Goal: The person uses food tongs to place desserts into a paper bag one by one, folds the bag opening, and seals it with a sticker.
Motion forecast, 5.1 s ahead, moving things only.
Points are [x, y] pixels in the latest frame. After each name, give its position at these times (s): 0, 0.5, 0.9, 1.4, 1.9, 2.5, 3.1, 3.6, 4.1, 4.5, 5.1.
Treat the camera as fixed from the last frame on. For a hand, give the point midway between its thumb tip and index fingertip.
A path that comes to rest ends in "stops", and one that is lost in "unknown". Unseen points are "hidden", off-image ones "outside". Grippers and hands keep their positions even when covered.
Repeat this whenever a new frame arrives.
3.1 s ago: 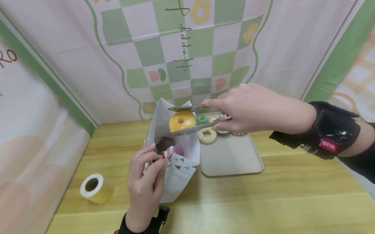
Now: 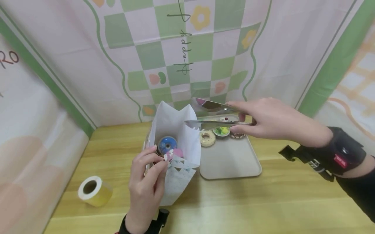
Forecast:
metal food tongs: [218, 116] [235, 114] [240, 119] [245, 123] [249, 126] [251, 125] [250, 124] [249, 126] [253, 124] [254, 123] [259, 118]
chocolate sprinkle donut: [237, 135] [237, 135] [237, 135] [237, 135] [237, 135] [237, 135] [237, 135] [237, 128] [238, 127] [239, 129] [240, 125]
right hand: [235, 119] [250, 119] [255, 122] [259, 127] [264, 128] [266, 126] [265, 128] [264, 128] [267, 128] [268, 128] [272, 123]

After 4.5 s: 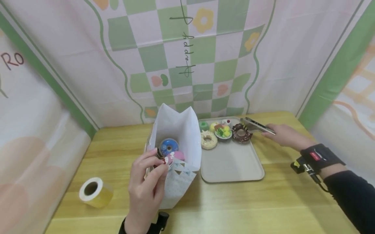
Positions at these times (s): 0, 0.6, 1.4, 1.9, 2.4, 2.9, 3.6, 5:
metal food tongs: [257, 126] [261, 121] [254, 107] [249, 101] [227, 100] [202, 112] [196, 120] [187, 134]
white paper bag: [175, 156] [174, 156] [175, 156] [175, 156] [176, 156] [175, 157] [177, 157] [182, 159]
chocolate sprinkle donut: [241, 133] [243, 128] [233, 118] [223, 114] [203, 118] [187, 135] [188, 143] [191, 152]
right hand: [271, 131] [275, 126] [273, 113] [267, 107] [248, 104] [223, 115] [214, 123] [207, 136]

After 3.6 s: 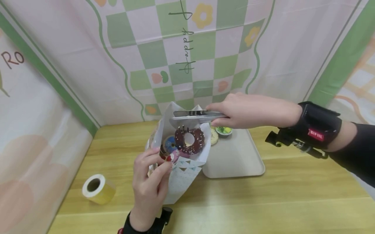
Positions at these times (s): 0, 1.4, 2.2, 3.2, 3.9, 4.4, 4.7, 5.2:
metal food tongs: [197, 117] [188, 131] [218, 113] [236, 121] [236, 125] [235, 126] [234, 130] [235, 131]
chocolate sprinkle donut: [189, 140] [193, 149] [186, 145] stops
right hand: [215, 119] [208, 132] [236, 114] [251, 125] [251, 130] [251, 130] [249, 133] [249, 134]

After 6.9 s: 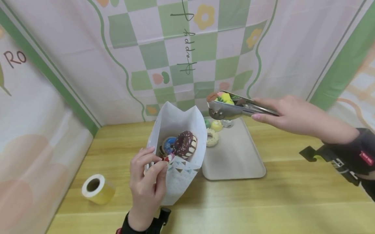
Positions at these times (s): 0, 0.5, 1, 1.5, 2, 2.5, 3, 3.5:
metal food tongs: [240, 108] [222, 116] [204, 126] [191, 135] [187, 135] [185, 137] [183, 144] [179, 147]
fruit-topped cupcake: [221, 103] [199, 112] [183, 126] [173, 136] [169, 138] [173, 139] [173, 148] [168, 150]
right hand: [260, 110] [241, 115] [221, 127] [207, 133] [202, 133] [204, 134] [198, 140] [197, 145]

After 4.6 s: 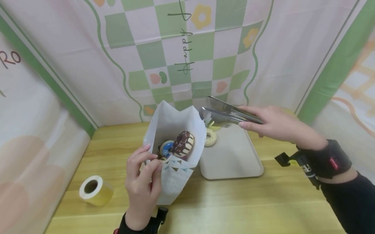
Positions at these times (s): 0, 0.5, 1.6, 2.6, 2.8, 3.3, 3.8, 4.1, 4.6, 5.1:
metal food tongs: hidden [230, 122] [223, 135] stops

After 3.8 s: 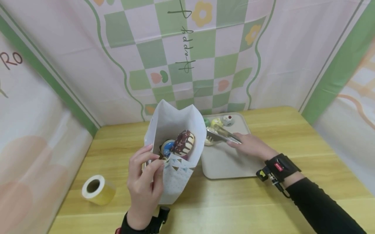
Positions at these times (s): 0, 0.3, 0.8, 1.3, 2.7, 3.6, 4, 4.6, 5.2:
metal food tongs: [224, 135] [223, 136] [223, 136] [223, 135] [232, 130] [249, 107] [249, 98] [232, 102] [213, 113]
cream sprinkle donut: [210, 136] [210, 136] [210, 137] [210, 137] [214, 133] [222, 111] [219, 102] [200, 110] [187, 126]
right hand: [236, 138] [235, 140] [235, 141] [235, 140] [244, 136] [261, 115] [263, 106] [248, 110] [231, 118]

